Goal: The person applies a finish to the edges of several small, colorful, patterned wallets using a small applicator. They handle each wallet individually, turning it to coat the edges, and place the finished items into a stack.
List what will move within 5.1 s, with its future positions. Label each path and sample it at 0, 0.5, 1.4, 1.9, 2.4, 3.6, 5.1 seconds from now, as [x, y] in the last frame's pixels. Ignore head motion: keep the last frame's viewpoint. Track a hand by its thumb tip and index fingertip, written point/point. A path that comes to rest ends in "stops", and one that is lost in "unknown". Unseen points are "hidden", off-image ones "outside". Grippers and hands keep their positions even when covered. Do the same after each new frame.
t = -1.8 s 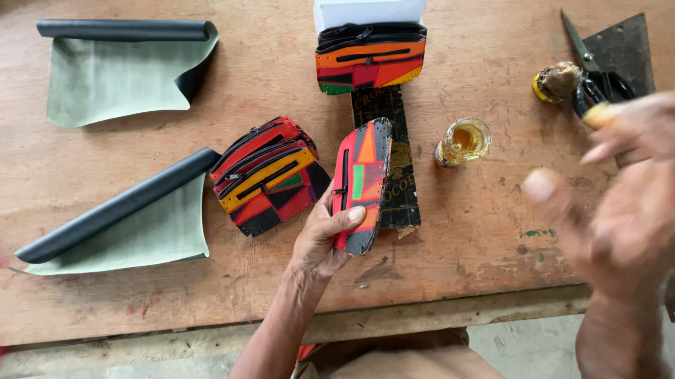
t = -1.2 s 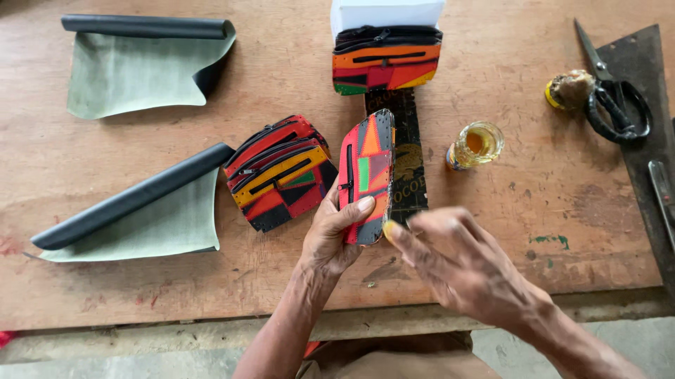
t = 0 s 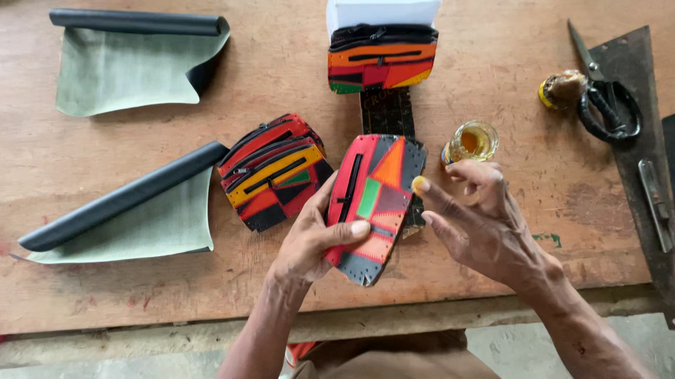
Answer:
patchwork wallet with red band: [374, 207] [369, 213] [366, 205] [364, 200] [360, 192] [346, 173] [356, 235]
left hand: [366, 227]/[364, 165] [362, 237]/[356, 169] [362, 230]/[354, 161] [363, 223]/[351, 157] [362, 214]/[346, 151] [354, 190]/[330, 136] [349, 271]/[348, 242]
right hand: [423, 223]/[417, 188] [449, 198]/[435, 170] [433, 227]/[408, 210] [433, 248]/[398, 228] [427, 239]/[396, 212] [423, 259]/[386, 238] [435, 270]/[442, 179]

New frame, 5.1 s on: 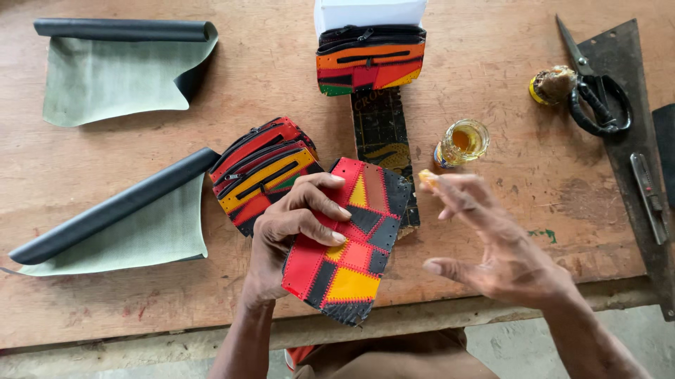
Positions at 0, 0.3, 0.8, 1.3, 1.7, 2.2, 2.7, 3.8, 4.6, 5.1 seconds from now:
patchwork wallet with red band: [346, 239] [344, 239] [340, 236] [336, 225] [334, 211] [331, 197] [324, 184] [303, 178] [341, 183] [343, 173]
left hand: [339, 276]/[337, 246] [337, 278]/[335, 245] [337, 275]/[332, 243] [336, 264]/[330, 232] [340, 246]/[327, 218] [339, 231]/[325, 206] [337, 215]/[321, 191] [299, 205]/[299, 172] [342, 198]/[345, 171] [343, 184]/[346, 165]
right hand: [428, 271]/[431, 179] [418, 272]/[415, 182] [413, 271]/[411, 175] [408, 274]/[399, 192] [403, 274]/[384, 224] [398, 263]/[386, 211] [393, 269]/[370, 237] [480, 183]/[485, 144] [402, 248]/[407, 173] [399, 228]/[385, 187]

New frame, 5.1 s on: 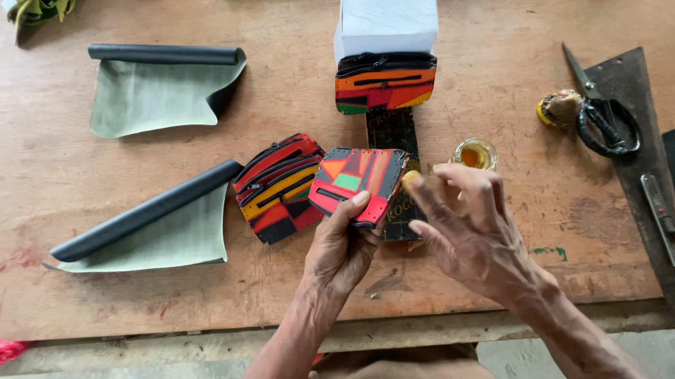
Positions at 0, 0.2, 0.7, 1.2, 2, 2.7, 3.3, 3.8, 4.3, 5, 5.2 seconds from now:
patchwork wallet with red band: [358, 187] [359, 187] [361, 183] [367, 185] [339, 187] [332, 183] [330, 179] [321, 175] [303, 228] [304, 238] [304, 238]
left hand: [357, 197]/[360, 180] [360, 194]/[363, 181] [362, 193]/[364, 181] [367, 194]/[370, 175] [361, 212]/[343, 188] [356, 206]/[340, 184] [354, 203]/[339, 181] [332, 196]/[327, 183] [297, 198]/[314, 200] [314, 188]/[314, 212] [313, 188]/[316, 213]
right hand: [409, 239]/[396, 199] [418, 230]/[403, 195] [430, 220]/[391, 199] [425, 216]/[403, 196] [432, 214]/[419, 186] [438, 234]/[401, 218] [412, 245]/[387, 225] [459, 208]/[452, 187] [484, 199]/[495, 174] [403, 280]/[394, 233] [404, 283]/[390, 225]

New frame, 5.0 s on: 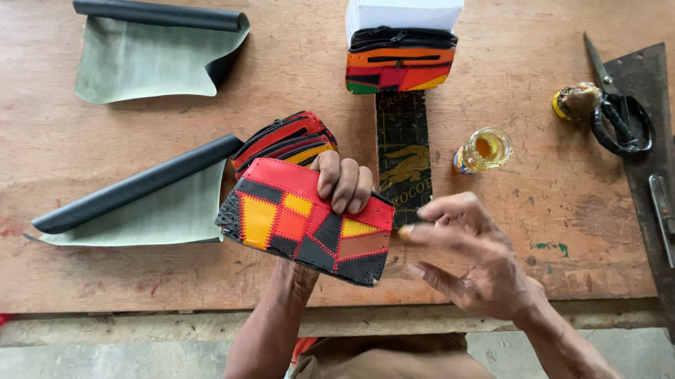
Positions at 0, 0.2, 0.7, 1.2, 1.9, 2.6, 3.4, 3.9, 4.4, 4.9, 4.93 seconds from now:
patchwork wallet with red band: [308, 221] [307, 221] [301, 208] [300, 201] [297, 195] [380, 114] [414, 76] [408, 69] [404, 74] stops
patchwork wallet with yellow band: [306, 157] [306, 157] [306, 157] [306, 157] [306, 157] [306, 157] [306, 157] [306, 157] [306, 157] [308, 187] [309, 187]
left hand: [321, 167]/[320, 194] [321, 167]/[322, 195] [310, 158]/[312, 180] [310, 152]/[311, 173] [296, 146]/[307, 167] [344, 135]/[332, 112] [414, 56]/[414, 51] [399, 51]/[401, 32] [336, 104]/[339, 95] [338, 218]/[321, 150] [338, 218]/[323, 152]
right hand: [407, 269]/[402, 220] [408, 272]/[400, 211] [398, 270]/[381, 238] [398, 246]/[386, 222] [405, 264]/[386, 238] [421, 263]/[406, 238] [436, 255]/[427, 227] [436, 256]/[425, 228] [439, 247]/[434, 222] [491, 193]/[499, 155] [489, 191]/[495, 153]

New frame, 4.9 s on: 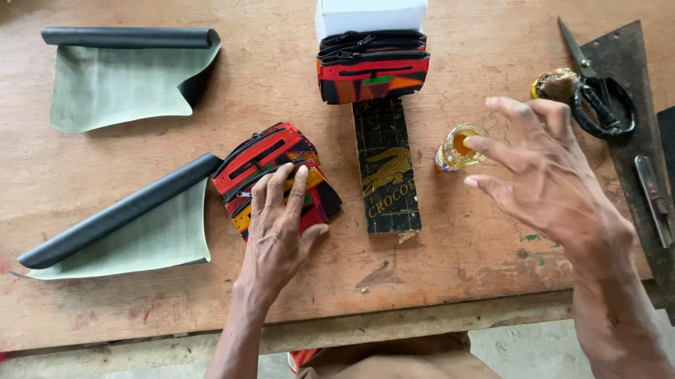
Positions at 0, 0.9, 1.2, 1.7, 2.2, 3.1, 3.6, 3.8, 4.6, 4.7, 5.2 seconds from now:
patchwork wallet with yellow band: [285, 203] [290, 219] [346, 213] [340, 218] [339, 210] [352, 203] [333, 201] [322, 193] [315, 185] stops
left hand: [325, 228]/[302, 165] [289, 221]/[288, 182] [342, 218]/[352, 179] [353, 227]/[360, 187] [348, 221]/[354, 175] [361, 212]/[354, 165] [355, 218]/[367, 178] [352, 214]/[365, 178] [345, 204]/[365, 167] stops
right hand: [472, 191]/[477, 152] [535, 164]/[575, 119] [409, 280]/[421, 189] [387, 269]/[386, 191] [384, 253]/[393, 187] [379, 257]/[357, 242] [408, 216]/[392, 184] [411, 213]/[395, 184] [405, 223]/[385, 191] [410, 224]/[381, 195] [413, 225]/[398, 202]

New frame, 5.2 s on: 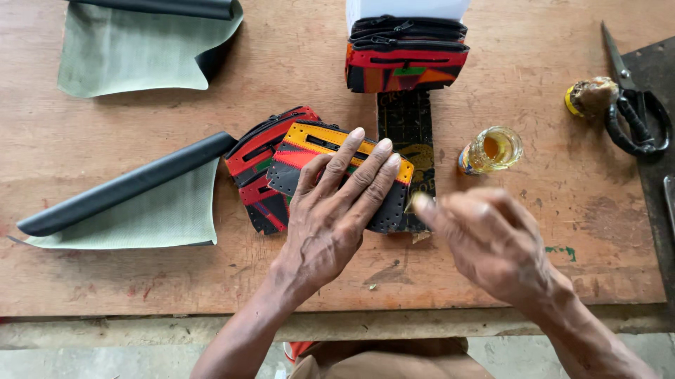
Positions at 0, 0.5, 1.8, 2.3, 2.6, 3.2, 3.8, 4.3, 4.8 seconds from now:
patchwork wallet with yellow band: [340, 176] [336, 175] [334, 228] [336, 234] [337, 234] [342, 230] [334, 219] [332, 216] [330, 211]
left hand: [362, 199]/[394, 156] [358, 198]/[393, 153] [362, 214]/[355, 193] [384, 243]/[374, 221] [387, 244]/[379, 219] [391, 236]/[384, 214] [383, 220]/[376, 202] [379, 218]/[372, 198] [377, 212]/[371, 192]
right hand: [432, 224]/[421, 200] [418, 236]/[408, 212] [498, 189]/[512, 164] [427, 266]/[412, 203] [428, 260]/[421, 209] [434, 267]/[424, 204] [427, 242]/[408, 225] [419, 240]/[398, 220] [431, 245]/[398, 226]

